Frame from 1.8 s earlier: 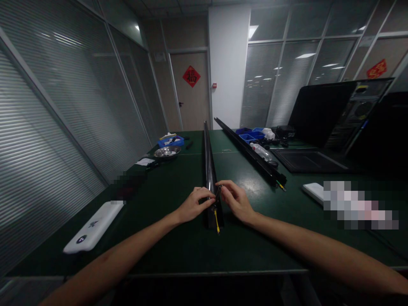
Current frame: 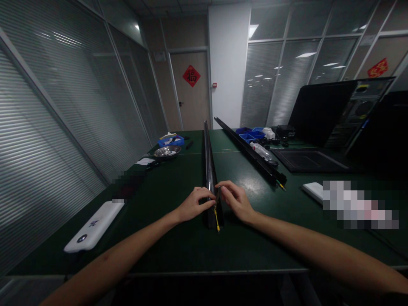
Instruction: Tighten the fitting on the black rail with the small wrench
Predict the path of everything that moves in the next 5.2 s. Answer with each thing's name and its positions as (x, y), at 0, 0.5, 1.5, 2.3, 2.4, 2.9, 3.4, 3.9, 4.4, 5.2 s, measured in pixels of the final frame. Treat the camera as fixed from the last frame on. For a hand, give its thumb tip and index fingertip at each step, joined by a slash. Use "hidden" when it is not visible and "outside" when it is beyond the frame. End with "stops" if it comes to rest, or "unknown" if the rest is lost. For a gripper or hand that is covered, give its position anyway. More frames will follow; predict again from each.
right hand: (222, 189)/(217, 188) (223, 190)/(217, 188) (220, 191)/(216, 188) (216, 196)/(213, 198) (216, 197)/(213, 199) (214, 202)/(214, 205) (213, 203)/(215, 206) (213, 202)/(212, 206) (213, 202)/(211, 206) (211, 198)/(208, 201)

